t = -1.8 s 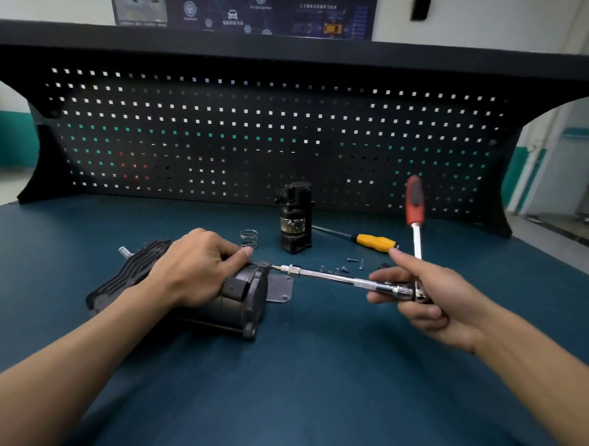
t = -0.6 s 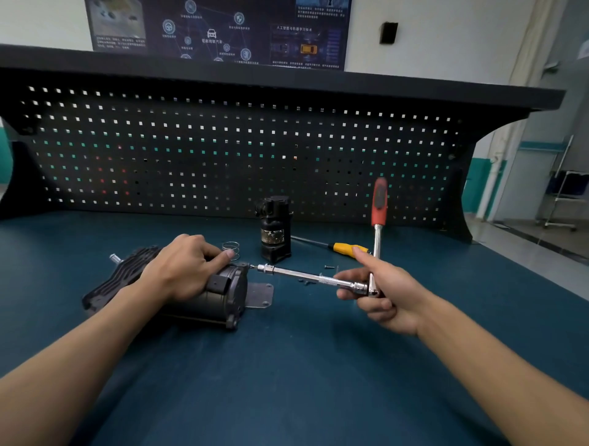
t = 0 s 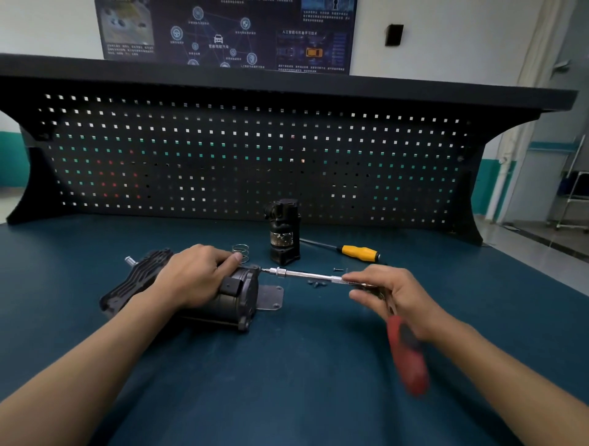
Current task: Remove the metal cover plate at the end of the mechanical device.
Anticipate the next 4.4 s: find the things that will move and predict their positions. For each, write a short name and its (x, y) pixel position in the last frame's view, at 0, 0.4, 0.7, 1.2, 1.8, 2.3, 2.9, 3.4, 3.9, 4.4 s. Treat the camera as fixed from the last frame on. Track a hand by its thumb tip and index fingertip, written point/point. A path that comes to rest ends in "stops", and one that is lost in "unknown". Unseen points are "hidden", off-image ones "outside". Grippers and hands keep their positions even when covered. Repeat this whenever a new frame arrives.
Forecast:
red-handled ratchet wrench with extension bar: (390, 305) (393, 269) (383, 276) (395, 304) (388, 272) (397, 294) (391, 265) (396, 273) (395, 301) (384, 276)
right hand: (351, 294)/(340, 279) (357, 264)/(347, 291) (360, 268)/(362, 288) (352, 291)/(345, 284) (360, 267)/(356, 296) (358, 276)/(355, 285) (361, 269)/(350, 304) (343, 297)/(347, 301) (349, 292)/(348, 291) (356, 277)/(355, 294)

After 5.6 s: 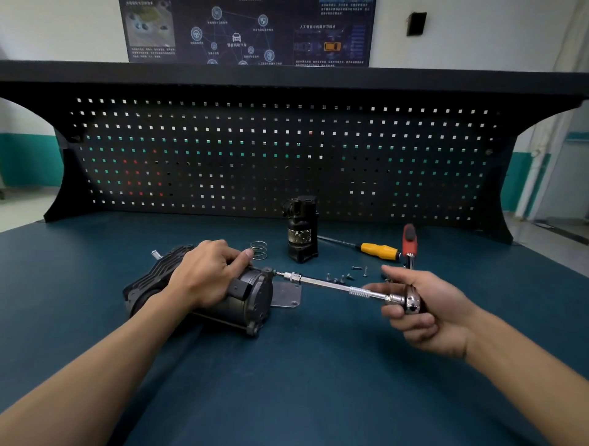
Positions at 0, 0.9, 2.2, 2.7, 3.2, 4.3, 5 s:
red-handled ratchet wrench with extension bar: (409, 274) (418, 298) (417, 268) (412, 266) (411, 307) (409, 317) (414, 267)
left hand: (252, 248)/(240, 267) (247, 246)/(229, 269) (245, 246)/(229, 266) (246, 248)/(232, 267) (245, 244)/(225, 269) (245, 245)/(231, 266) (244, 244)/(230, 266)
right hand: (380, 269)/(368, 291) (365, 290)/(363, 297) (375, 273)/(365, 299) (379, 277)/(365, 300) (369, 293)/(361, 295) (368, 302)/(377, 303) (367, 278)/(364, 314)

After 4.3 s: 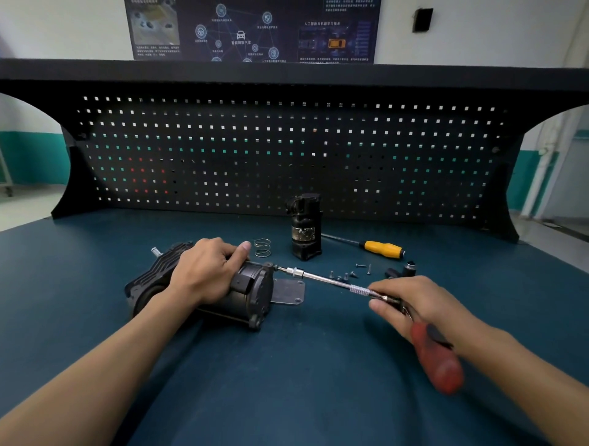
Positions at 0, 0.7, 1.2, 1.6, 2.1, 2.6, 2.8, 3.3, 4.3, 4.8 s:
red-handled ratchet wrench with extension bar: (412, 315) (419, 265) (418, 275) (413, 313) (418, 254) (418, 279) (413, 303) (415, 257) (410, 293) (412, 266)
left hand: (249, 242)/(235, 263) (248, 241)/(235, 263) (249, 242)/(239, 262) (250, 244)/(234, 262) (250, 244)/(233, 265) (246, 244)/(239, 263) (247, 244)/(246, 263) (246, 241)/(247, 260) (247, 240)/(235, 264) (244, 241)/(243, 262)
right hand: (371, 300)/(380, 301) (371, 276)/(367, 311) (371, 285)/(381, 308) (376, 283)/(371, 278) (380, 258)/(364, 303) (379, 268)/(381, 297) (380, 277)/(385, 285) (380, 263)/(367, 306) (367, 284)/(372, 300) (380, 278)/(368, 294)

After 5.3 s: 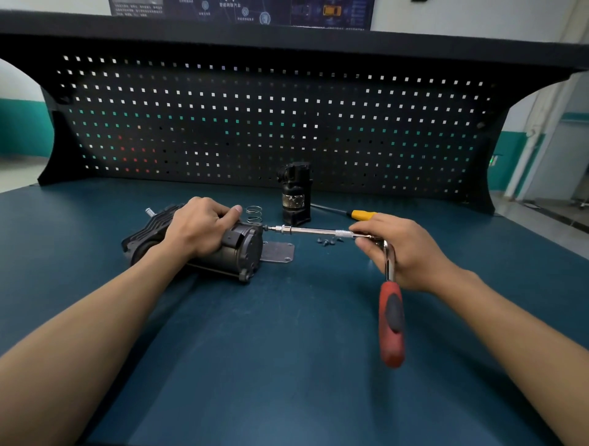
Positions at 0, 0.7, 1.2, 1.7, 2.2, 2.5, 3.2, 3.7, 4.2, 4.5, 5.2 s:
red-handled ratchet wrench with extension bar: (390, 267) (394, 218) (383, 269) (391, 229) (372, 242) (377, 278) (390, 224) (379, 287) (395, 214) (391, 222) (378, 286)
left hand: (239, 204)/(231, 224) (236, 203)/(237, 223) (234, 203)/(233, 222) (231, 204)/(231, 222) (234, 206)/(230, 224) (233, 204)/(227, 224) (235, 205)/(220, 224) (236, 202)/(226, 225) (235, 203)/(218, 226) stops
right hand: (359, 239)/(352, 234) (365, 228)/(354, 248) (353, 242)/(347, 239) (362, 238)/(349, 250) (350, 234)/(352, 253) (344, 256)/(337, 237) (359, 238)/(347, 252) (358, 256)/(339, 238) (357, 221)/(344, 247) (359, 233)/(345, 252) (356, 257)/(341, 236)

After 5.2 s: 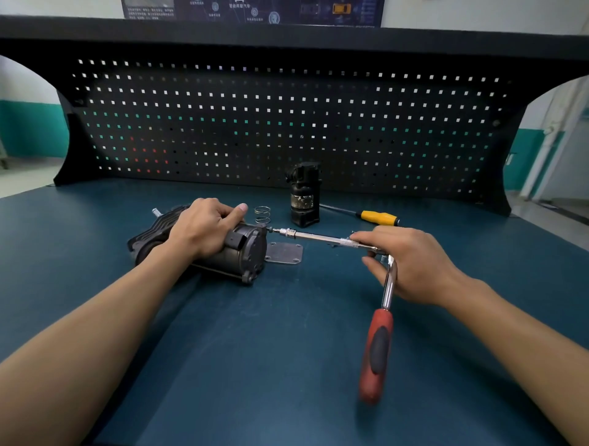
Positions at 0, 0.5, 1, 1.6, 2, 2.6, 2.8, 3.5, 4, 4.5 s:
red-handled ratchet wrench with extension bar: (388, 289) (407, 221) (403, 222) (387, 277) (391, 267) (402, 223) (397, 228) (394, 281) (396, 261) (406, 223)
right hand: (366, 259)/(351, 238) (368, 223)/(354, 252) (369, 233)/(355, 254) (362, 254)/(347, 240) (358, 253)/(345, 243) (367, 231)/(351, 257) (369, 239)/(353, 254) (362, 259)/(346, 243) (355, 256)/(347, 249) (365, 228)/(351, 265)

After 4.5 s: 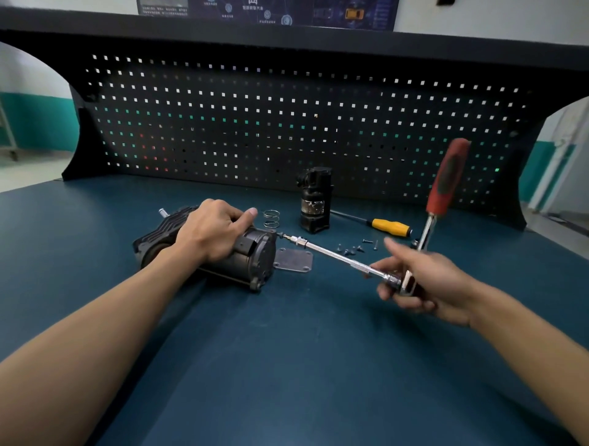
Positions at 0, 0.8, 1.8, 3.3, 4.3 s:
red-handled ratchet wrench with extension bar: (426, 235) (412, 281) (425, 227) (424, 229) (415, 271)
left hand: (255, 208)/(234, 230) (253, 209)/(250, 228) (254, 207)/(245, 228) stops
right hand: (382, 239)/(365, 277) (382, 263)/(377, 265) (387, 237)/(366, 277) (392, 227)/(368, 271) (377, 257)/(373, 261)

